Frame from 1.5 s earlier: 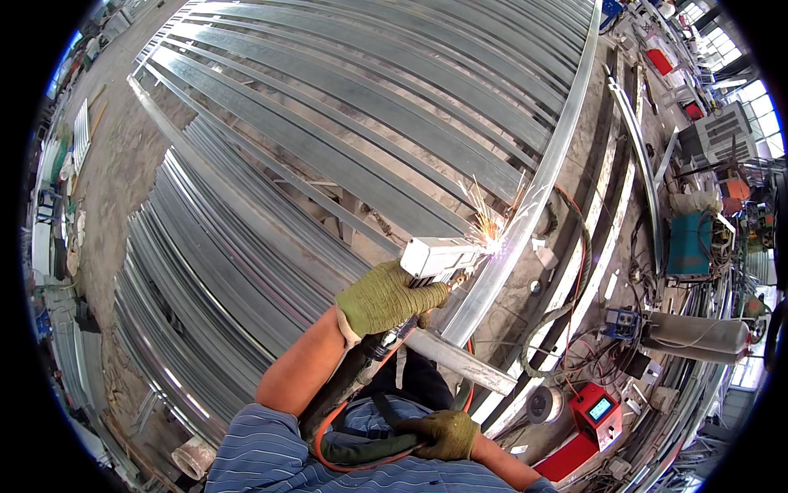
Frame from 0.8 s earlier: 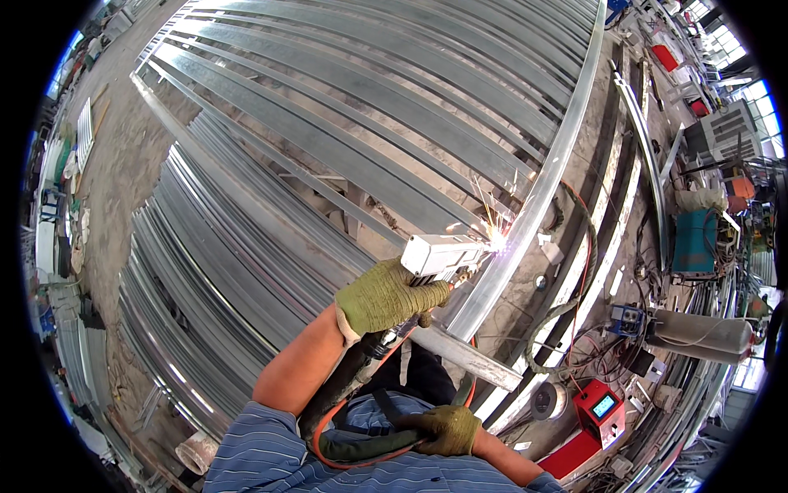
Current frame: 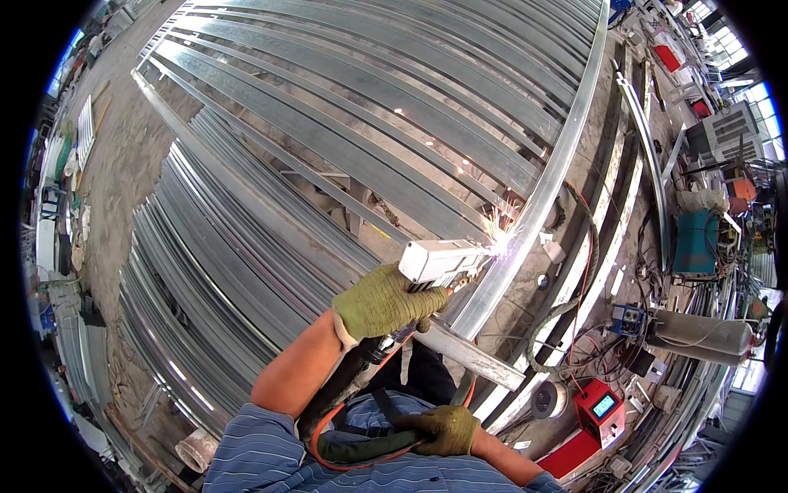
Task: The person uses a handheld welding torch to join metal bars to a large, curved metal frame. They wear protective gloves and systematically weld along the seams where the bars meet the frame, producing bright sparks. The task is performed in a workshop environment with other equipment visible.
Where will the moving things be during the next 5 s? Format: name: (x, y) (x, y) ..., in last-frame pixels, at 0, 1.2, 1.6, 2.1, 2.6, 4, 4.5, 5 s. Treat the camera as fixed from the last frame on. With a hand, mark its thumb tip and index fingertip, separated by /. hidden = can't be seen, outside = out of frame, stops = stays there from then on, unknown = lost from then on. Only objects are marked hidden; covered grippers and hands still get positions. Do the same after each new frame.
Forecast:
handheld silver welding torch: (433, 263) (426, 274) (423, 278) (421, 282) (418, 286) (400, 307) stops
green sleeved torch cable with orange tube: (359, 452) (356, 456) (355, 457) (355, 457) (357, 458) (348, 473) stops
left hand: (450, 298)/(449, 276) (440, 312)/(440, 286) (438, 312)/(438, 293) (435, 321)/(437, 291) (429, 322)/(433, 295) (414, 344)/(414, 325) (416, 345)/(416, 323) (417, 350)/(416, 325)
right hand: (414, 448)/(398, 423) (412, 451)/(395, 425) (411, 452)/(393, 427) (409, 451)/(393, 427) (409, 451)/(394, 427) (399, 459)/(381, 438) (396, 457)/(376, 435) (395, 456)/(375, 435)

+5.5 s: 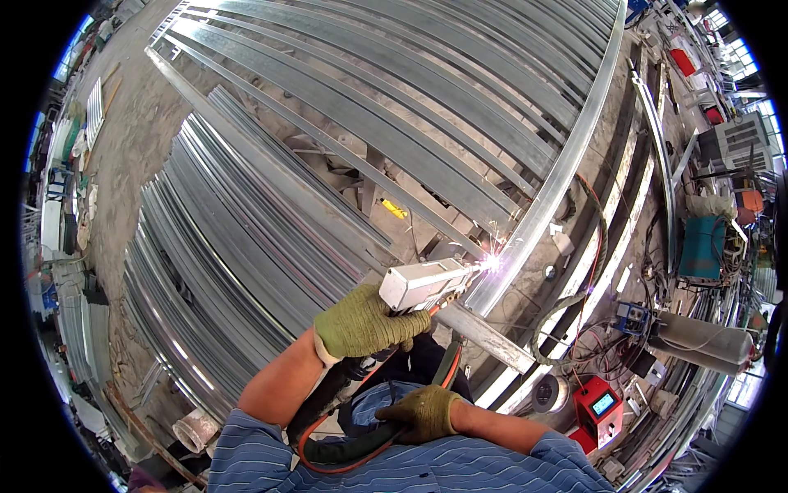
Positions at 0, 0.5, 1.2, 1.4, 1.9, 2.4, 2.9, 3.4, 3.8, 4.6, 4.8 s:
handheld silver welding torch: (419, 285) (416, 290) (234, 289) (99, 389) hidden outside (577, 456) (607, 426) (624, 402) (597, 310) (592, 302)
green sleeved torch cable with orange tube: (345, 454) (345, 456) (353, 459) (353, 459) (355, 439) (449, 447) (600, 336) (602, 338) (630, 328) (572, 234) (570, 227)
left hand: (429, 323)/(429, 295) (430, 330)/(429, 302) (277, 333)/(274, 287) (161, 354)/(174, 310) unknown
right hand: (399, 438)/(384, 418) (400, 440)/(383, 418) (408, 433)/(390, 412) (419, 424)/(398, 398) (443, 417)/(430, 385) (443, 435)/(450, 386) (470, 446)/(483, 403) (571, 425)/(572, 401) (601, 391)/(594, 375) (514, 410)/(501, 412) (522, 408)/(509, 410)

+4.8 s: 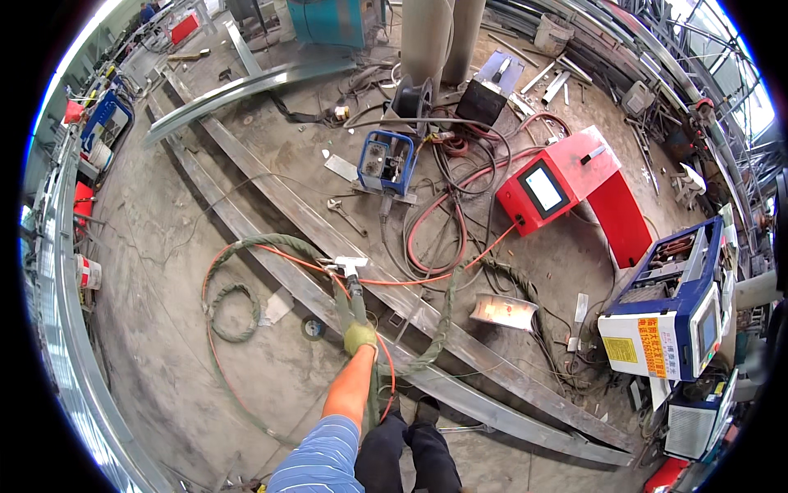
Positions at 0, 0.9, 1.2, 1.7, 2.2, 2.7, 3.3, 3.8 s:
green sleeved torch cable with orange tube: (222, 364) (291, 249) (291, 249) (291, 249) hidden hidden hidden hidden
left hand: (369, 320)/(359, 325) (357, 411)/(354, 414) (363, 410)/(360, 410) (403, 423)/(394, 425) (462, 452)/(449, 455) outside outside outside
right hand: (447, 486)/(463, 474) (437, 480)/(451, 467) (456, 471)/(467, 458) (493, 487)/(490, 478) outside outside outside unknown

